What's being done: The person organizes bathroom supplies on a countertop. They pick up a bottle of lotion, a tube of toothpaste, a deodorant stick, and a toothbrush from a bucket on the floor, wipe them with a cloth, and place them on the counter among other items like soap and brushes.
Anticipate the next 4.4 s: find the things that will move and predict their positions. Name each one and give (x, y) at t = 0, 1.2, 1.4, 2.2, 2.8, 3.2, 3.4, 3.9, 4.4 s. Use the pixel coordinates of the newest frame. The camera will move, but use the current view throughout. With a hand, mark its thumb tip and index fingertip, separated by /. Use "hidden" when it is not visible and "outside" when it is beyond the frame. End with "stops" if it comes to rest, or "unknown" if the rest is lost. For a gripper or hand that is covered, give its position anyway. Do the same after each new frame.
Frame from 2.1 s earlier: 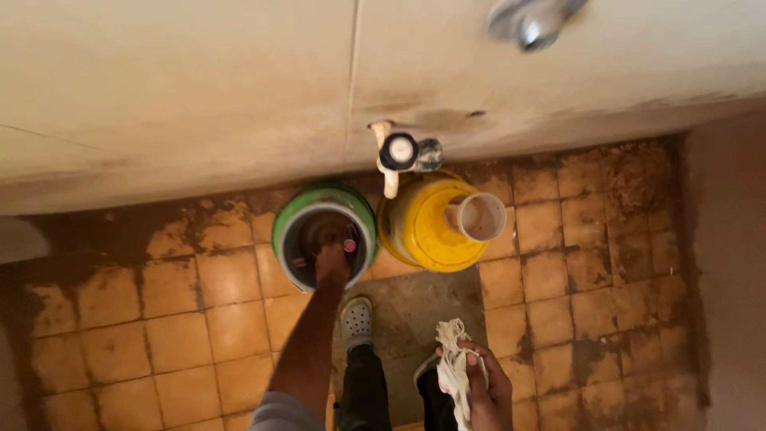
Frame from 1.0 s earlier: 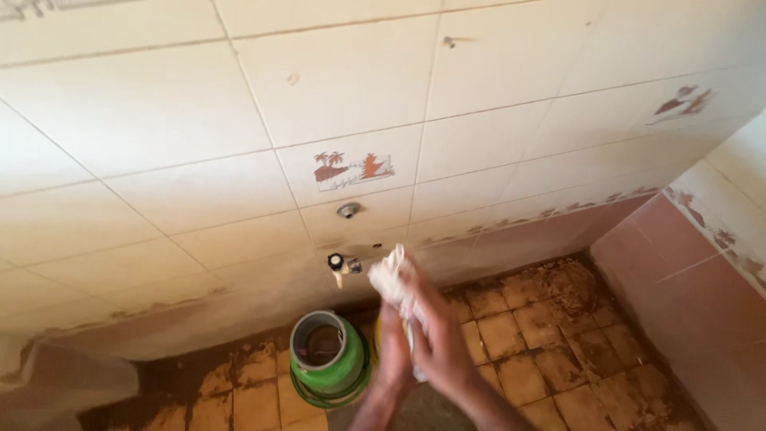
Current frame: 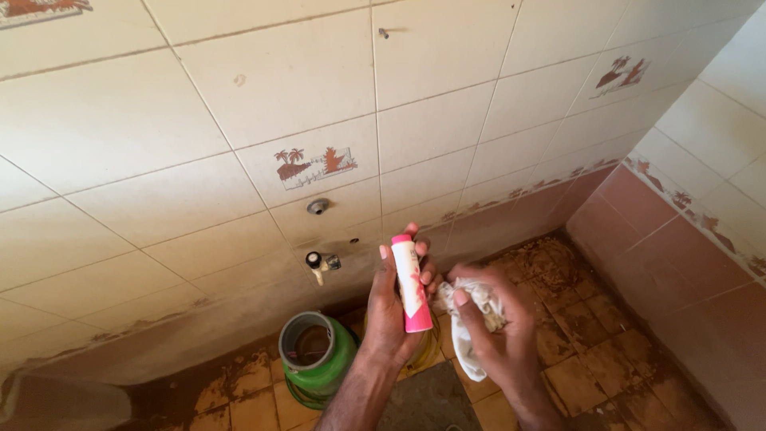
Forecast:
white cloth: (473, 317) (459, 335) (460, 338) (460, 334) (453, 334) (431, 329) (424, 298) (350, 272) (363, 259)
small pink and white bottle: (410, 284) (404, 269) (402, 271) (411, 279) (408, 283) (387, 277) (377, 282) (336, 242) (354, 264)
left hand: (379, 244)/(414, 225) (400, 265)/(376, 219) (402, 264)/(382, 221) (399, 269)/(403, 232) (404, 271)/(402, 236) (379, 261)/(388, 243) (374, 259)/(379, 241) (341, 252)/(348, 232) (355, 257)/(363, 232)
right hand: (457, 293)/(454, 279) (434, 314)/(429, 288) (434, 315)/(430, 292) (434, 312)/(432, 287) (425, 320)/(426, 287) (407, 328)/(404, 293) (409, 291)/(408, 263) (370, 256)/(356, 230) (382, 260)/(373, 228)

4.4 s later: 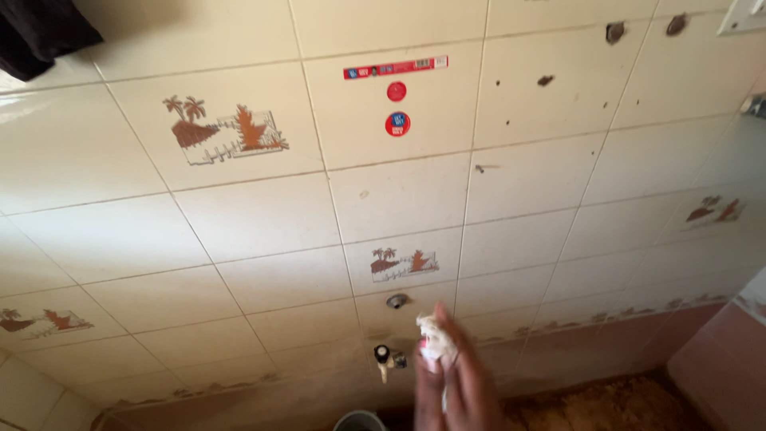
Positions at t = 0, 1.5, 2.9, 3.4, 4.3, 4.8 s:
white cloth: (437, 344) (517, 398) (514, 400) (510, 421) (516, 424) (522, 427)
small pink and white bottle: (425, 350) (468, 387) (446, 363) (439, 357) (448, 361) (452, 364)
left hand: (427, 343)/(434, 320) (447, 368)/(465, 340) (425, 343)/(444, 335) (422, 340)/(442, 332) (433, 341)/(452, 339) (435, 343)/(459, 350)
right hand: (454, 347)/(447, 317) (496, 374)/(486, 357) (494, 382)/(486, 375) (470, 403)/(469, 384) (484, 413)/(480, 390) (487, 407)/(482, 381)

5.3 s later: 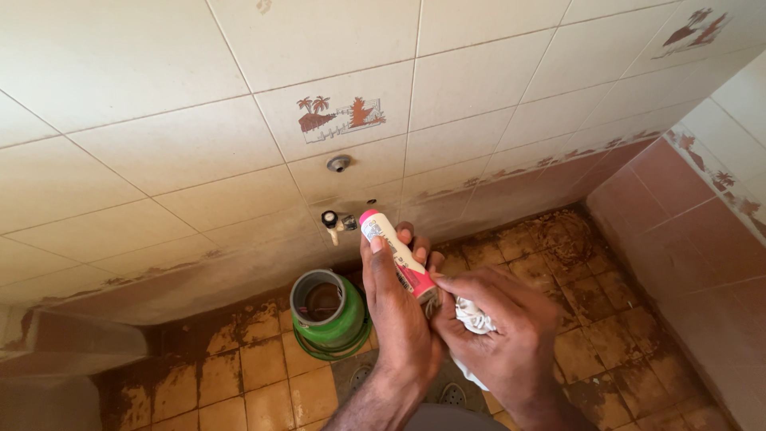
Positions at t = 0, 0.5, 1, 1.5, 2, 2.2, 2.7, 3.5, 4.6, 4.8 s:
white cloth: (474, 321) (485, 321) (487, 321) (488, 319) (484, 310) (492, 306) (498, 315) (517, 318) outside outside
small pink and white bottle: (397, 255) (413, 254) (419, 231) (412, 233) (414, 236) (418, 237) (434, 236) (439, 237) outside outside
left hand: (376, 238)/(393, 227) (387, 236)/(419, 223) (390, 220)/(423, 210) (411, 218)/(385, 188) (416, 218)/(402, 197) (418, 220)/(423, 202) (404, 217)/(435, 208) (405, 216)/(448, 205) outside outside
right hand: (444, 299)/(445, 274) (452, 291)/(448, 270) (455, 284)/(453, 276) (457, 284)/(454, 254) (456, 290)/(465, 269) (462, 281)/(466, 271) (474, 276)/(471, 273) (484, 282)/(481, 269) outside outside

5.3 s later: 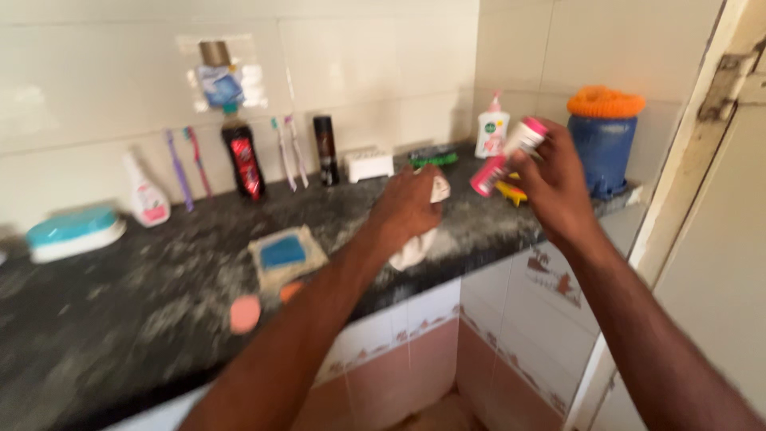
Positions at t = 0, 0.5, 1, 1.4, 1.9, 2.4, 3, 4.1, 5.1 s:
white cloth: (419, 233) (417, 197) (409, 197) (408, 206) (383, 185) outside hidden outside outside
small pink and white bottle: (507, 157) (447, 118) (429, 134) (464, 138) stops
left hand: (434, 210)/(434, 184) (423, 199)/(422, 188) (418, 194)/(416, 187) (422, 195)/(420, 186) (364, 147)/(344, 129) outside unknown
right hand: (513, 153)/(525, 119) (449, 114)/(446, 95) (435, 133)/(430, 113) (425, 127)/(419, 94) (368, 103)/(352, 97) outside unknown

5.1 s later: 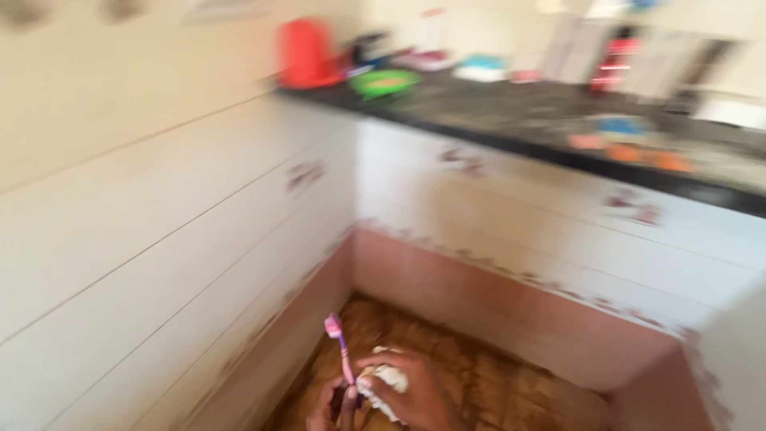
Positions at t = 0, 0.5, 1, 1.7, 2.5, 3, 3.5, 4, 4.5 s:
white cloth: (385, 381) (689, 325) (745, 135) (760, 87) outside outside outside outside outside
pink and purple toothbrush: (345, 357) (726, 267) outside (733, 34) outside outside (762, 101) stops
left hand: (356, 388)/(355, 376) (653, 304)/(650, 291) (706, 130)/(700, 127) (719, 75)/(713, 77) (676, 40)/(660, 27) (713, 72)/(699, 63) (695, 101)/(682, 95) (658, 117)/(645, 111) (626, 119)/(618, 110)
right hand: (366, 384)/(365, 370) (655, 303)/(656, 287) (716, 122)/(724, 113) (728, 88)/(731, 77) outside outside outside outside outside

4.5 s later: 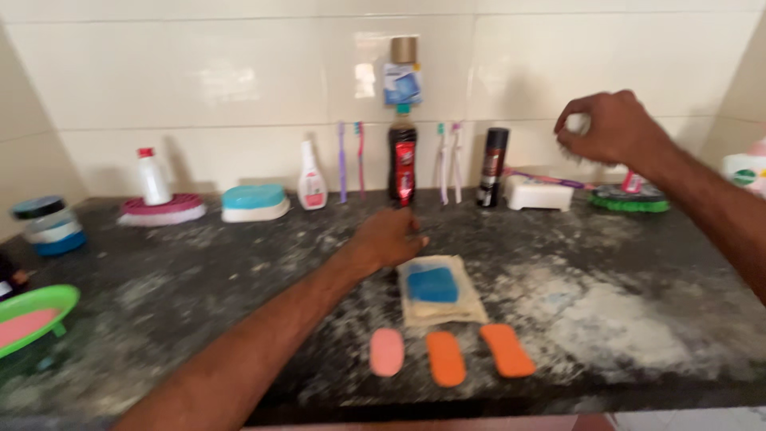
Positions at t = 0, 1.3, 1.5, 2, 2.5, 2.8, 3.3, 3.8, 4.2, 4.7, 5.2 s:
white cloth: (576, 129) outside outside outside outside outside hidden hidden hidden outside outside
left hand: (424, 242)/(413, 228) outside unknown
right hand: (562, 139)/(560, 132) outside unknown

